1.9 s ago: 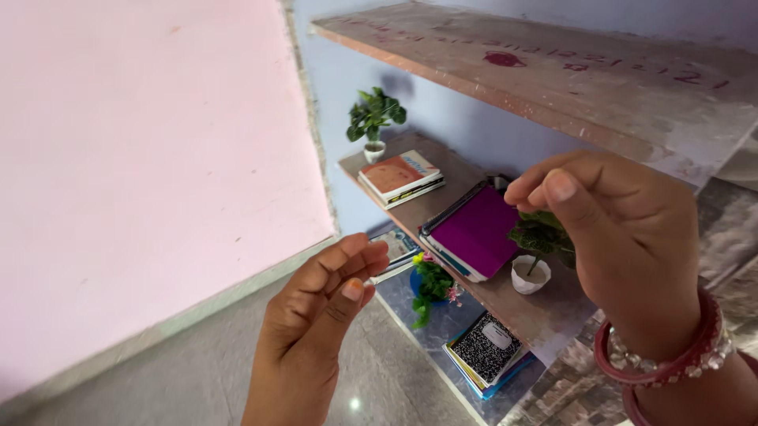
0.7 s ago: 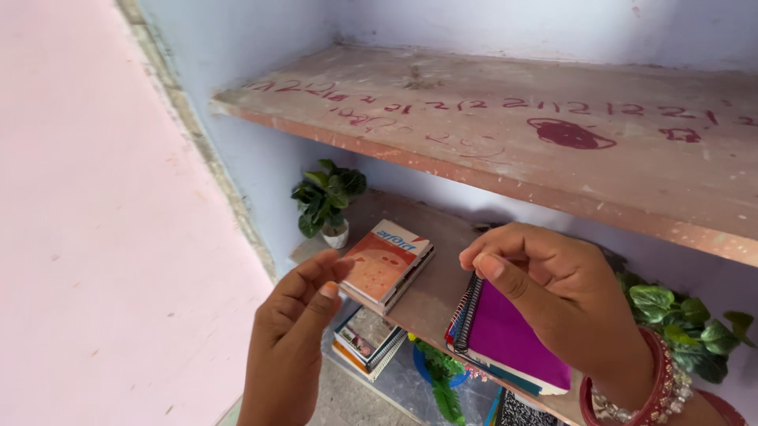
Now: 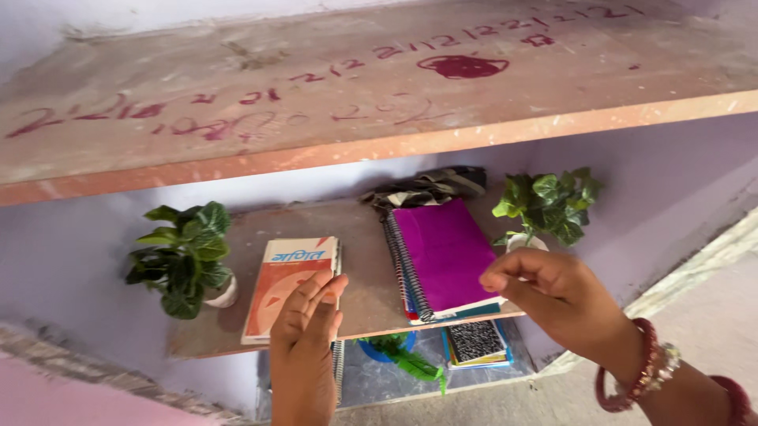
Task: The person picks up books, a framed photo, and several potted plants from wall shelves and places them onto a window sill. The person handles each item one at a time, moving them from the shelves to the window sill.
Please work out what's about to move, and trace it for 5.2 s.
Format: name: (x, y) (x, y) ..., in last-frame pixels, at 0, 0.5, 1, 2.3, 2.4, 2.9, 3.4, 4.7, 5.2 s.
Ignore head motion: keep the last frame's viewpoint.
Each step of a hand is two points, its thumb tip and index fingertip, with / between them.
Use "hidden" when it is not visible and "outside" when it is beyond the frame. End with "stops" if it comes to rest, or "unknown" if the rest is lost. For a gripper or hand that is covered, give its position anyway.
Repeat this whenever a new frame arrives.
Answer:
green leafy plant in white pot: (539, 219) (539, 219) (539, 219) (571, 184) (572, 186) (593, 227) (610, 264) (609, 320) (606, 320)
left hand: (325, 301)/(328, 279) (419, 315)/(409, 299) (460, 299)/(450, 285) (517, 236)/(502, 208) (518, 236)/(501, 207) (529, 239)/(515, 216) (586, 264)/(561, 231) (552, 333)/(539, 321) (561, 336)/(546, 323)
right hand: (497, 285)/(488, 286) (564, 300)/(551, 301) (528, 279)/(531, 260) (531, 198)/(546, 182) (531, 201)/(550, 184) (553, 227)/(572, 211) (584, 272)/(595, 260) (573, 354)/(574, 341) (568, 360)/(568, 345)

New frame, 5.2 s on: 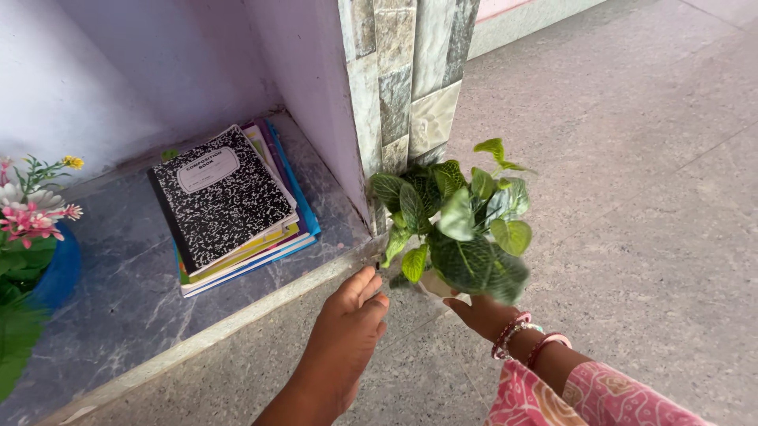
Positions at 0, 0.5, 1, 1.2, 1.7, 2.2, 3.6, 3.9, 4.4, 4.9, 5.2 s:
green leafy plant in white pot: (454, 237) (460, 339) stops
left hand: (385, 296)/(370, 271) (360, 280)/(355, 248) (44, 303)/(98, 181) unknown
right hand: (448, 307)/(446, 281) (520, 260)/(510, 239) (438, 90)/(441, 70) unknown

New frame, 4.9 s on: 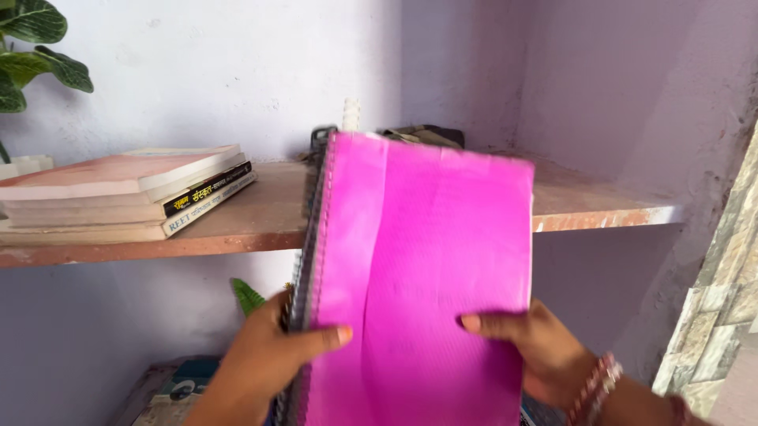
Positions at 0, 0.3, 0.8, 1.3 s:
stack of spiral notebooks with magenta cover: (415, 290) (396, 381) outside outside
left hand: (348, 329)/(328, 302) (328, 420)/(300, 349) outside outside
right hand: (466, 317)/(454, 306) outside/(436, 364) outside outside

